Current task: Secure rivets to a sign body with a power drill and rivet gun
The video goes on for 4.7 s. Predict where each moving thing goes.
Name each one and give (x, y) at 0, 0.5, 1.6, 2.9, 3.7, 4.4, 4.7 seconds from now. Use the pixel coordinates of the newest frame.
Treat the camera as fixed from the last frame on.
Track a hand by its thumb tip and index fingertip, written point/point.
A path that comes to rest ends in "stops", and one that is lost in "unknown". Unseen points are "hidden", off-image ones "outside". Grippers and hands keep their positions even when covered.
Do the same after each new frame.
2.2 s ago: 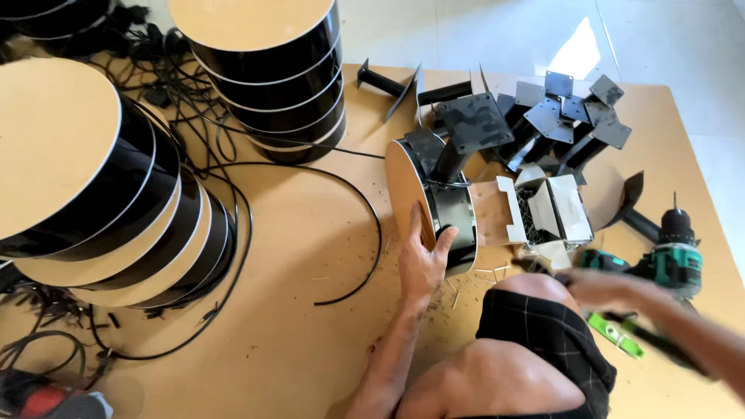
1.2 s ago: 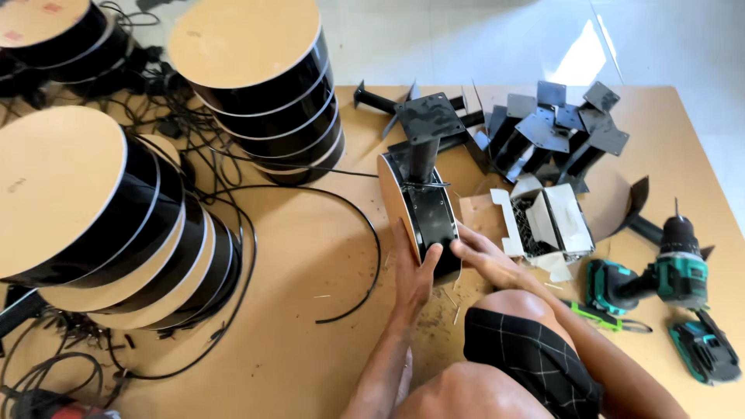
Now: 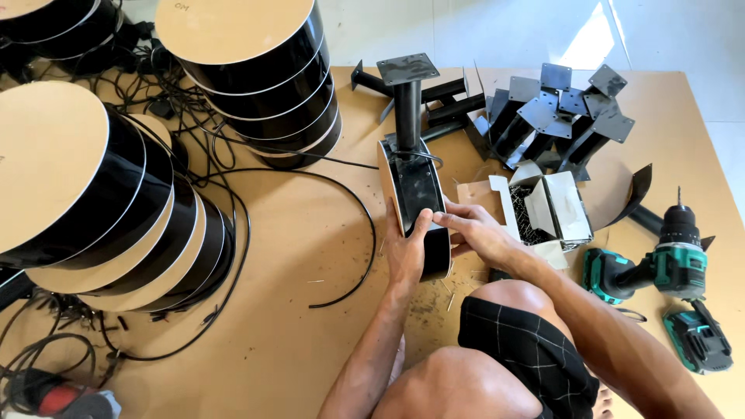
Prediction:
teal and black cordless drill: (652, 268) (652, 268) (694, 240) (534, 217) (532, 219) stops
right hand: (433, 217)/(432, 204) (524, 237)/(523, 228) (668, 227)/(699, 215) (516, 241)/(520, 218) (511, 239)/(524, 218) (506, 242)/(516, 219) (508, 240)/(523, 220)

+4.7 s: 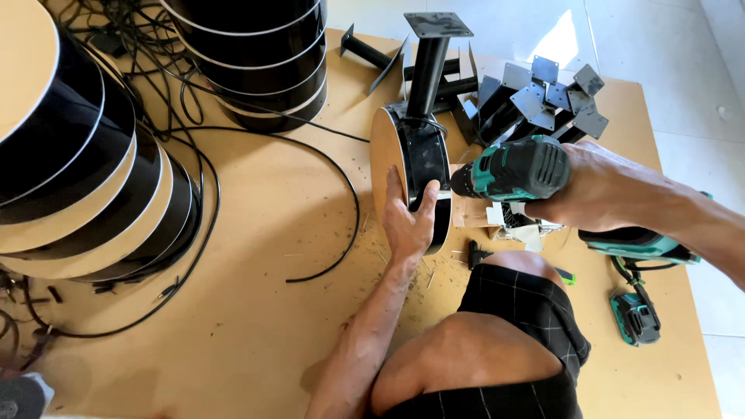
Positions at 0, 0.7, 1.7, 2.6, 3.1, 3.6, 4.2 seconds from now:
teal and black cordless drill: (559, 191) (558, 191) (566, 194) (594, 195) (671, 242) (642, 236) (635, 237)
right hand: (530, 212)/(546, 194) (523, 213)/(535, 193) (525, 219)/(538, 198) (563, 231)/(556, 193) (626, 234)/(647, 189) (618, 226)/(635, 233) (601, 235)/(627, 240)

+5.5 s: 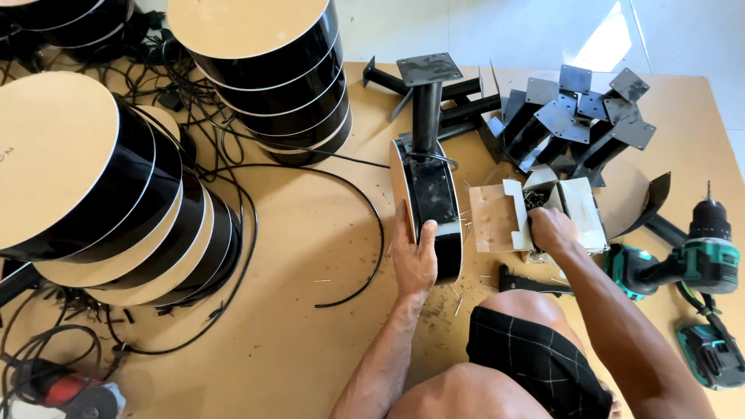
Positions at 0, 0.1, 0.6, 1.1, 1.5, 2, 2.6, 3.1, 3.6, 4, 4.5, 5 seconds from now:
small metal rivet: hidden hidden (468, 205) (453, 217) (477, 207) (477, 241) (453, 240) (455, 249) (450, 250) (465, 235) (466, 238) (486, 211)
left hand: (434, 221)/(405, 201) (435, 220)/(405, 201) (427, 220)/(402, 200) (417, 220)/(401, 199) (415, 221)/(400, 198) (418, 219)/(403, 198) (415, 216)/(400, 195) (416, 216)/(402, 196) (417, 216)/(403, 196) (416, 215)/(402, 196) (421, 214)/(404, 195) (442, 214)/(404, 195)
right hand: (534, 225)/(527, 226) (533, 220)/(530, 218) (480, 210)/(474, 201) (463, 212)/(454, 217) (492, 212)/(476, 208) (478, 245)/(468, 243) (466, 241)/(459, 235) (467, 246)/(462, 243) (460, 250)/(455, 244) (474, 236)/(469, 232) (475, 257)/(467, 252) (488, 219)/(489, 212)

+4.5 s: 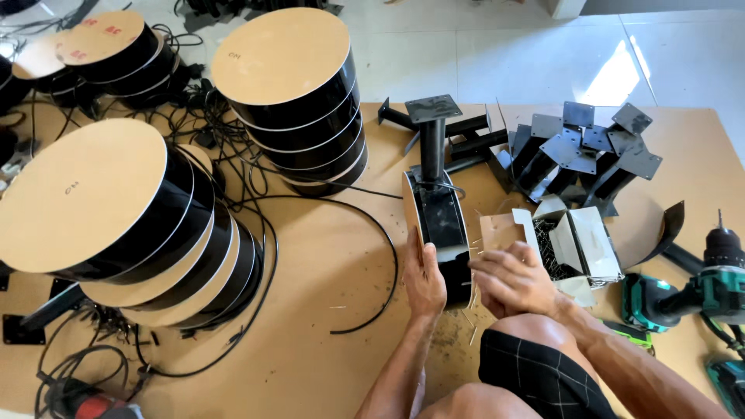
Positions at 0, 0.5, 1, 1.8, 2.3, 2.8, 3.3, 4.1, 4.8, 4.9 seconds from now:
black and green hand rivet gun: (605, 327) (605, 327) (605, 327) (605, 327) (605, 327) (583, 319) (566, 328) (491, 300) (492, 309) (494, 311)
small metal rivet: (473, 267) (492, 241) (462, 239) hidden hidden hidden hidden hidden hidden hidden
left hand: (429, 243)/(414, 225) (449, 243)/(414, 225) (449, 242)/(413, 224) (450, 241)/(415, 224) (442, 240)/(416, 221) (449, 243)/(420, 225) stops
right hand: (482, 284)/(474, 280) (494, 248)/(494, 242) (468, 241)/(465, 239) (499, 257)/(492, 245) (582, 346)/(565, 330) (563, 336)/(568, 309) (557, 338)/(552, 308) (517, 273)/(532, 273) (509, 276)/(521, 237) (503, 276)/(518, 235)

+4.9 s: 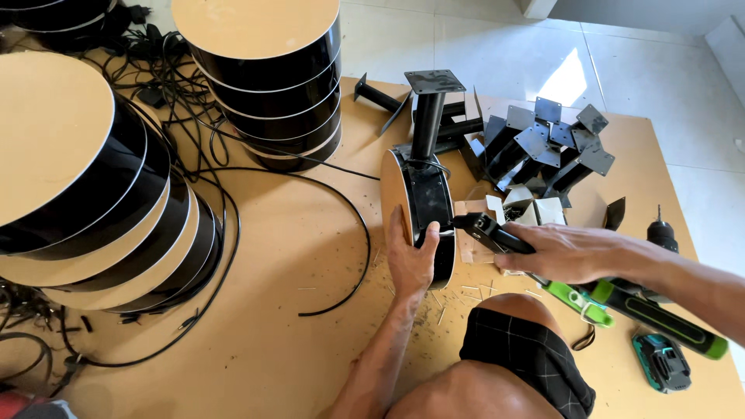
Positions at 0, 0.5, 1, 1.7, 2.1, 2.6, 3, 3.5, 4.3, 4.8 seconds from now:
round black sign body with mounting post: (418, 215) (417, 216) (417, 216) (416, 215) (417, 215) (421, 214) (427, 221) (433, 214) (429, 215) (426, 214)
black and green hand rivet gun: (570, 274) (551, 274) (545, 281) (546, 284) (546, 299) (639, 334) (641, 311) (665, 310) (606, 301) (593, 305)
left hand: (433, 225)/(397, 207) (439, 230)/(400, 209) (437, 228)/(398, 207) (434, 226)/(397, 206) (434, 225)/(397, 207) (441, 218)/(396, 196) (434, 213)/(444, 185) (457, 227)/(455, 201) (484, 206)/(464, 211) (482, 208)/(461, 212)
right hand: (495, 254)/(505, 217) (490, 249)/(494, 235) (476, 251)/(489, 224) (479, 254)/(478, 220) (478, 255)/(479, 230) (478, 258)/(496, 262) (473, 247)/(484, 250) (481, 249)/(491, 251) (476, 250)/(485, 251) (478, 251)/(485, 254)

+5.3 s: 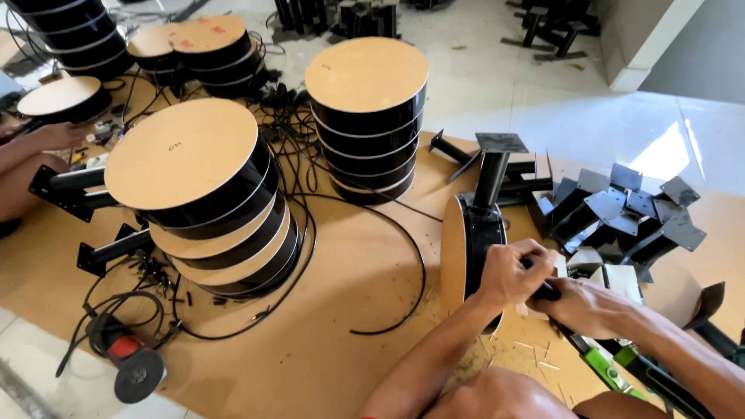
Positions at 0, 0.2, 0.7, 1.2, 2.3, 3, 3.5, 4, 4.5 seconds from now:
left hand: (552, 256)/(553, 262) (546, 249)/(541, 267) (546, 254)/(533, 274) (539, 247)/(522, 267) (532, 235)/(466, 192) (520, 238)/(470, 193) (522, 245)/(474, 194) (518, 243)/(474, 197) (514, 239)/(472, 195)
right hand: (530, 300)/(541, 313) (530, 299)/(537, 305) (529, 302)/(543, 316) (537, 324)/(556, 291) (543, 326)/(563, 335) (541, 317)/(563, 334) (539, 319)/(552, 329) (537, 323)/(560, 335) (548, 316)/(563, 314)

